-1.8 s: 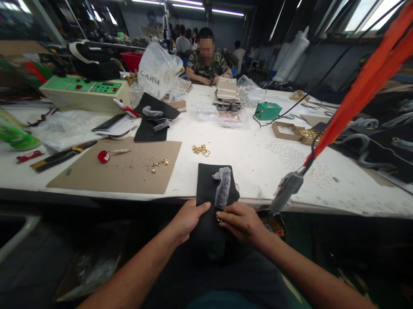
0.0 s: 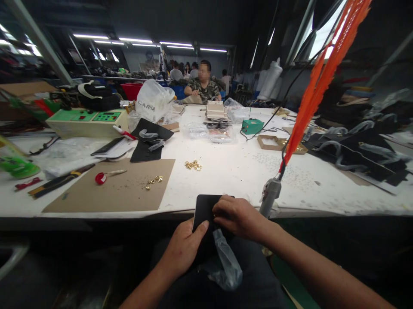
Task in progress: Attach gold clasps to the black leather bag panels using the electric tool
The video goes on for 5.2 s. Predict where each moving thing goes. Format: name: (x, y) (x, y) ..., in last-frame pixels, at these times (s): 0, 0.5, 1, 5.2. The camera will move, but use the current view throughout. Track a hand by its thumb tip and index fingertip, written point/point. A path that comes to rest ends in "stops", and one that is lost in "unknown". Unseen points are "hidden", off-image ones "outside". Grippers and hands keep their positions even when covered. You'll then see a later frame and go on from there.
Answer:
black leather bag panel with wrapped handle: (210, 225) (208, 225) (211, 221) (288, 138)
black leather bag panel with wrapped handle: (153, 132) (153, 132) (153, 132) (174, 200)
left hand: (209, 219)/(214, 226) (209, 218)/(215, 220) (209, 217)/(214, 217) (144, 192)/(168, 188)
right hand: (218, 220)/(215, 216) (219, 219)/(217, 218) (214, 212)/(216, 217) unknown

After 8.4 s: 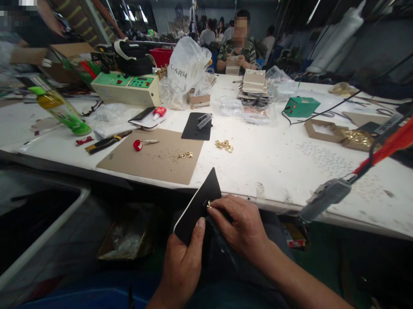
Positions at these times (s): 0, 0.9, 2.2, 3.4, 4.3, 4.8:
black leather bag panel with wrapped handle: (200, 215) (203, 217) (240, 233) (229, 216) hidden hidden
left hand: (201, 220)/(200, 210) (220, 250)/(208, 213) (233, 204)/(223, 198) (228, 183)/(229, 180) unknown
right hand: (211, 210)/(209, 212) (220, 227)/(210, 207) (246, 210)/(238, 210) (228, 181)/(230, 182) (298, 137)/(304, 135) (302, 137)/(307, 134)

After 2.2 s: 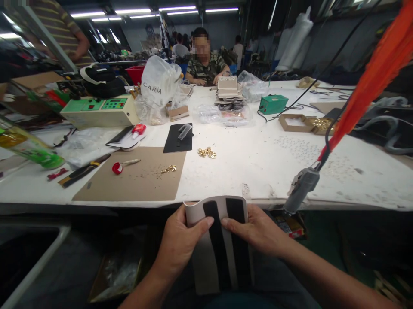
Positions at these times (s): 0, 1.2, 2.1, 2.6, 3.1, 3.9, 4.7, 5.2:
black leather bag panel with wrapped handle: (221, 245) (217, 225) hidden hidden hidden (211, 216) (214, 236) (215, 234)
left hand: (212, 216)/(204, 210) (212, 192)/(213, 188) unknown
right hand: (223, 220)/(218, 221) (213, 189)/(216, 190) (274, 133)/(279, 130) (277, 132)/(282, 130) (263, 133)/(263, 135) (249, 149)/(250, 155) (210, 188)/(209, 191) (211, 187)/(212, 190)

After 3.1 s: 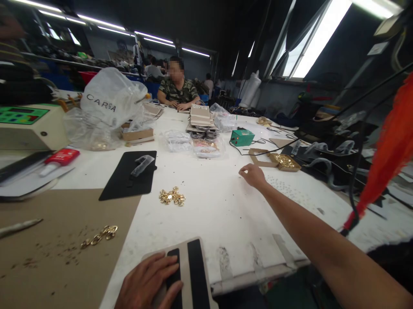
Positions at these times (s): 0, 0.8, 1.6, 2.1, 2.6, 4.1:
gray electric screwdriver: outside outside outside outside outside (167, 292)
right hand: (241, 173)/(241, 174) (230, 195)/(230, 202) (175, 290)/(174, 295) (178, 279)/(179, 284) (285, 302)/(289, 287) (166, 262)/(179, 259)

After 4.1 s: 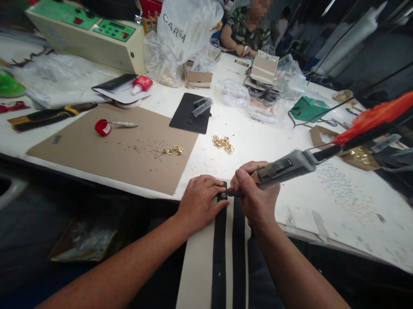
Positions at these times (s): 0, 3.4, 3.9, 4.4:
black leather bag panel with wrapped handle: (218, 253) hidden hidden (182, 242)
right hand: (238, 170)/(244, 174) (177, 159)/(176, 158) (176, 156)/(174, 155) (177, 156)/(177, 157)

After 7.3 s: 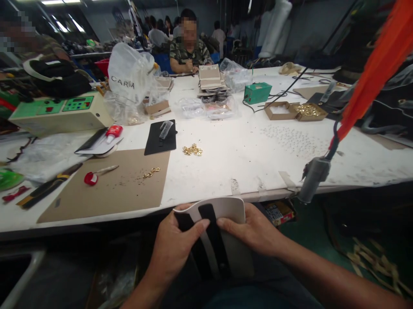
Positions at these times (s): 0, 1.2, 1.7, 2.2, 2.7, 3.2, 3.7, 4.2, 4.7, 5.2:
black leather bag panel with wrapped handle: (213, 239) (214, 210) (210, 198) (209, 221) (207, 233) (209, 237) (209, 239) (212, 232) (210, 233) (209, 236)
gray electric screwdriver: (314, 179) (314, 179) (314, 179) (314, 179) (314, 179) (314, 179) (314, 179) (314, 179) (308, 172) (214, 151)
small silver washer: (223, 265) hidden hidden (211, 248) (211, 252) stops
left hand: (207, 218)/(199, 211) (206, 191)/(205, 184) (205, 193)/(202, 184) (206, 196)/(204, 186) (207, 198)/(204, 188) stops
right hand: (219, 219)/(215, 221) (216, 174)/(220, 173) (254, 131)/(257, 131) (250, 143)/(251, 144) (221, 166)/(222, 168) (204, 190)/(205, 193) (206, 190)/(206, 190) (237, 184)/(239, 185) (289, 175)/(294, 181) (189, 167)/(199, 171)

